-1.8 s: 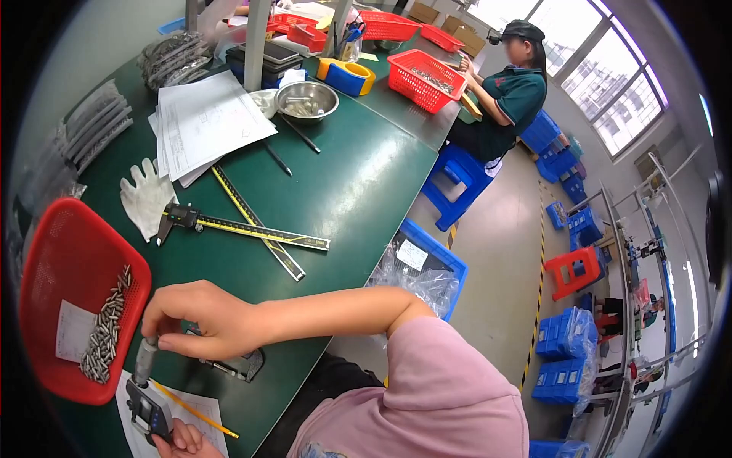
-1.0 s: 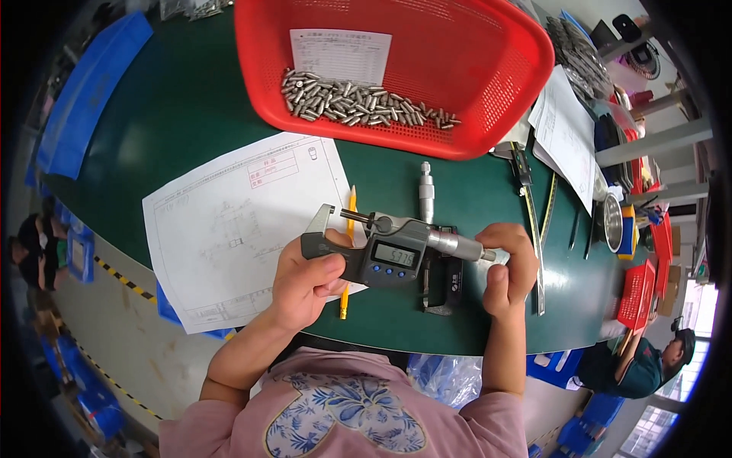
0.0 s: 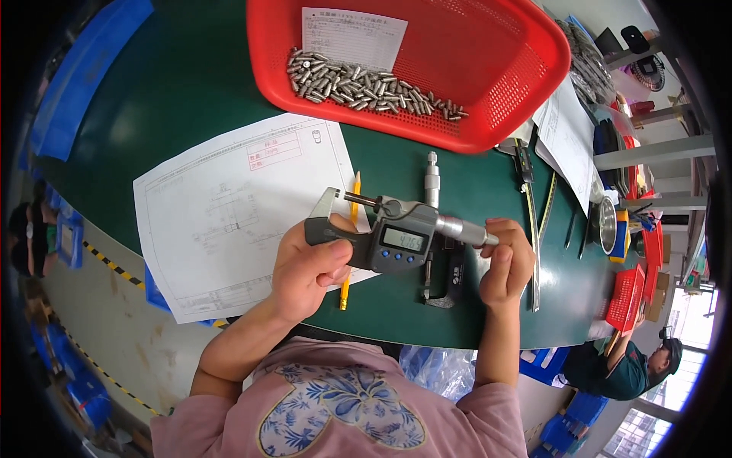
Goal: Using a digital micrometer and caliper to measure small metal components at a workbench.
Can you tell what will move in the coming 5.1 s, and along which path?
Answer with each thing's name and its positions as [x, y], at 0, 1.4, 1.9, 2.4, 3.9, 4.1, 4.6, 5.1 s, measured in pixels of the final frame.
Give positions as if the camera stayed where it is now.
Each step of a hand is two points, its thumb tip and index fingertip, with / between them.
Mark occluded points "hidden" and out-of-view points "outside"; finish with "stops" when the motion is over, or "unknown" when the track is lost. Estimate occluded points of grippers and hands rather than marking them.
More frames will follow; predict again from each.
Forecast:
grey digital micrometer: [403, 232] [403, 240] [400, 237] [400, 239] [427, 250] [417, 246] [411, 254] [407, 254]
left hand: [337, 243]/[348, 251] [337, 246]/[355, 242] [336, 245]/[338, 260] [336, 247]/[335, 263] [371, 272]/[377, 254] [358, 257]/[367, 242] [346, 265]/[353, 266] [341, 266]/[359, 250]
right hand: [484, 250]/[490, 239] [488, 252]/[486, 239] [471, 250]/[483, 236] [470, 258]/[481, 240] [422, 287]/[406, 262] [434, 273]/[424, 243] [476, 250]/[469, 234] [487, 246]/[457, 222]

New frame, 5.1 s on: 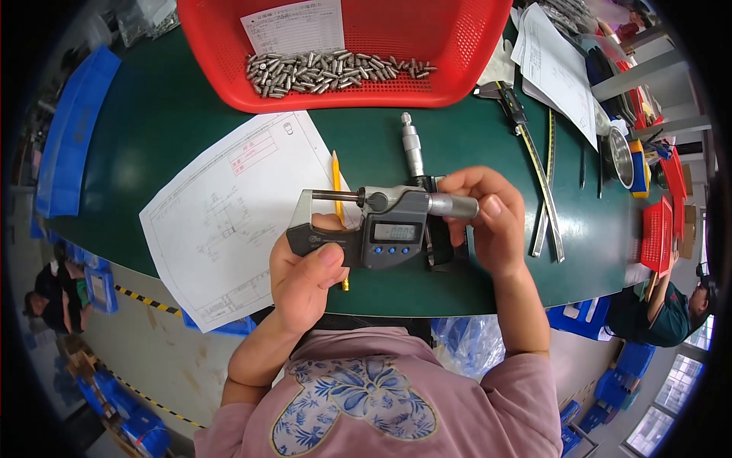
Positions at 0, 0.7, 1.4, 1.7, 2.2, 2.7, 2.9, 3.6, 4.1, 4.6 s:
grey digital micrometer: [395, 223] [419, 223] [398, 223] [395, 221] [419, 222] [388, 216] [399, 222] [418, 223] [398, 225] [400, 223]
left hand: [326, 248]/[346, 229] [355, 252]/[371, 235] [334, 252]/[350, 240] [332, 248]/[347, 242] [365, 248]/[369, 243] [320, 241]/[340, 232] [327, 247]/[346, 237] [357, 253]/[372, 240] [331, 250]/[350, 237] [336, 249]/[353, 231]
right hand: [480, 198]/[447, 180] [416, 260]/[400, 243] [462, 204]/[453, 193] [433, 239]/[415, 207] [411, 255]/[400, 236] [453, 211]/[454, 182] [463, 220]/[463, 199] [409, 264]/[397, 248] [461, 224]/[470, 199] [411, 271]/[390, 237]

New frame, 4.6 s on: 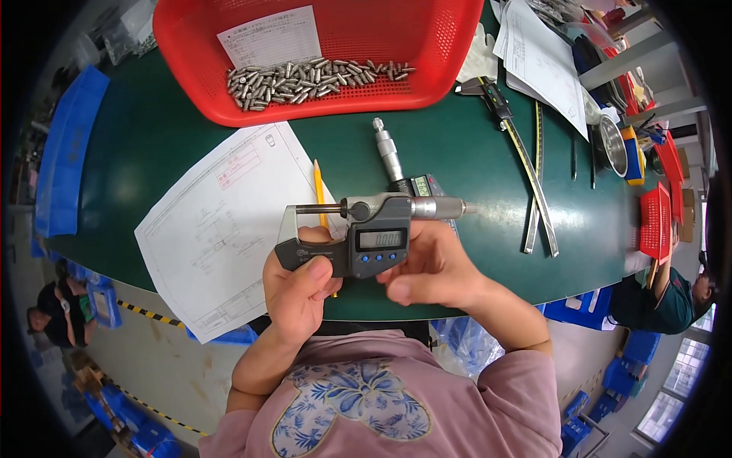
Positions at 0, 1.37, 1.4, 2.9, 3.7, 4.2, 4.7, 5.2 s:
grey digital micrometer: [379, 230] [371, 231] [366, 232] [411, 240] [350, 229] [461, 193] [442, 231] [425, 237]
left hand: [315, 261]/[333, 241] [298, 268]/[309, 264] [297, 268]/[308, 264] [337, 281]/[344, 292] [322, 261]/[330, 268] [388, 286]/[393, 250] [352, 275]/[356, 265] [367, 290]/[368, 273]
right hand: [392, 278]/[370, 244] [449, 215]/[440, 209] [448, 218]/[440, 206] [493, 183]/[458, 198] [541, 338]/[511, 267] [522, 176]/[458, 120] [507, 161]/[420, 212] [464, 165]/[395, 229]

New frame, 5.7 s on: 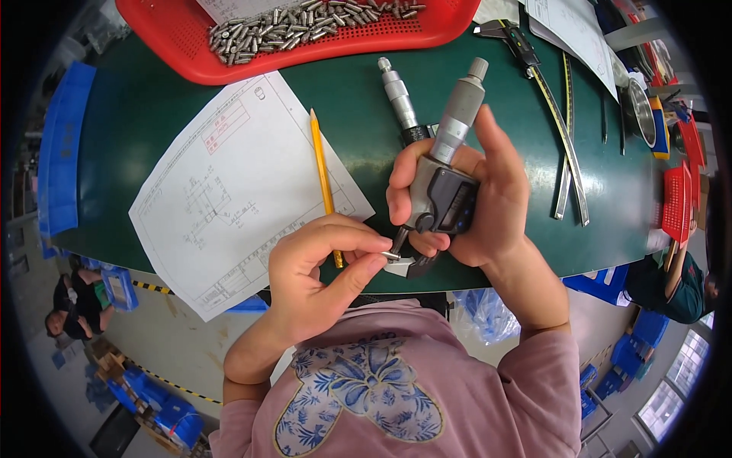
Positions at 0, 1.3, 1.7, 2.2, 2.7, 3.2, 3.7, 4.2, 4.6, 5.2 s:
left hand: [378, 260]/[383, 244] [376, 254]/[378, 233] [376, 254]/[379, 233] [373, 247]/[375, 232] [372, 253]/[377, 238] [372, 248]/[371, 227] [374, 245]/[372, 230] [372, 245]/[371, 228] [372, 248]/[375, 233] [372, 253]/[373, 230]
right hand: [485, 106]/[402, 181] [492, 108]/[396, 170] [493, 106]/[399, 169] [495, 108]/[393, 169] [485, 108]/[396, 164] [491, 108]/[394, 171] [489, 109]/[397, 164] [488, 111]/[405, 174] [485, 109]/[393, 163] [484, 110]/[402, 175]

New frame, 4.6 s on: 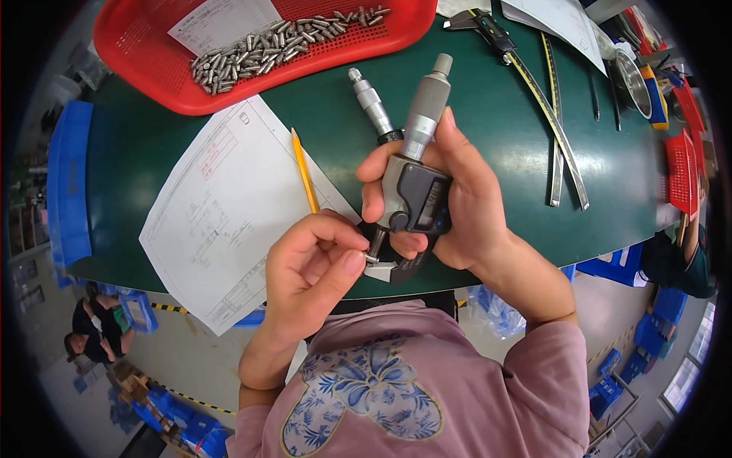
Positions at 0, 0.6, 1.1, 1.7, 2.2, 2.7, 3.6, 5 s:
grey digital micrometer: [415, 196] [420, 197] [421, 197] [419, 199] [423, 198] [418, 199] [418, 201] [180, 282]
yellow pencil: [312, 199] [312, 199] [312, 199] [312, 199] [312, 199] [312, 199] [312, 199] [299, 219]
left hand: [357, 257]/[359, 243] [358, 261]/[358, 240] [358, 261]/[358, 244] [359, 256]/[359, 239] [361, 261]/[359, 240] [356, 258]/[354, 239] [354, 260]/[349, 233] [154, 257]/[177, 271]
right hand: [453, 106]/[367, 173] [450, 107]/[375, 184] [456, 110]/[370, 175] [456, 107]/[368, 181] [461, 104]/[372, 177] [456, 106]/[365, 182] [455, 109]/[370, 183] [305, 174]/[284, 170]

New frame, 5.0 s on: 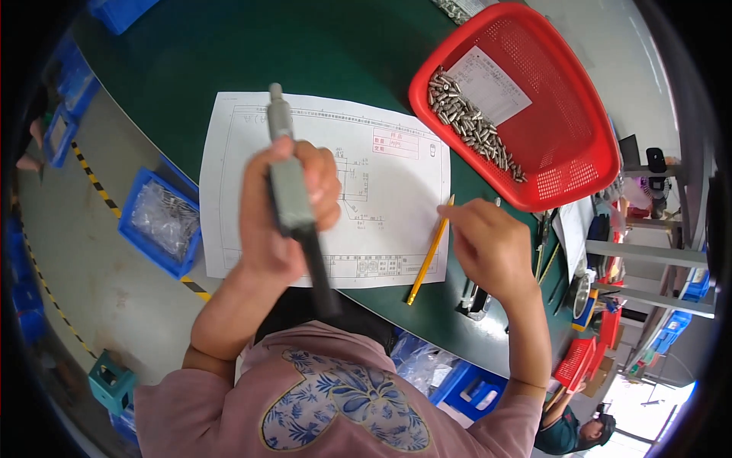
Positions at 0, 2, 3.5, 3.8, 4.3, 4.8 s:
grey digital micrometer: [293, 200] [239, 181] [240, 179] [240, 184] [443, 266] [529, 287]
yellow pencil: [431, 251] [433, 225] hidden [457, 212] [490, 207] [490, 207]
left hand: [282, 142]/[309, 189] [245, 125]/[261, 172] [251, 124]/[260, 171] [245, 124]/[261, 170] [459, 214]/[441, 232] [540, 212]/[528, 207]
right hand: [464, 232]/[453, 216] [387, 200]/[411, 208] unknown

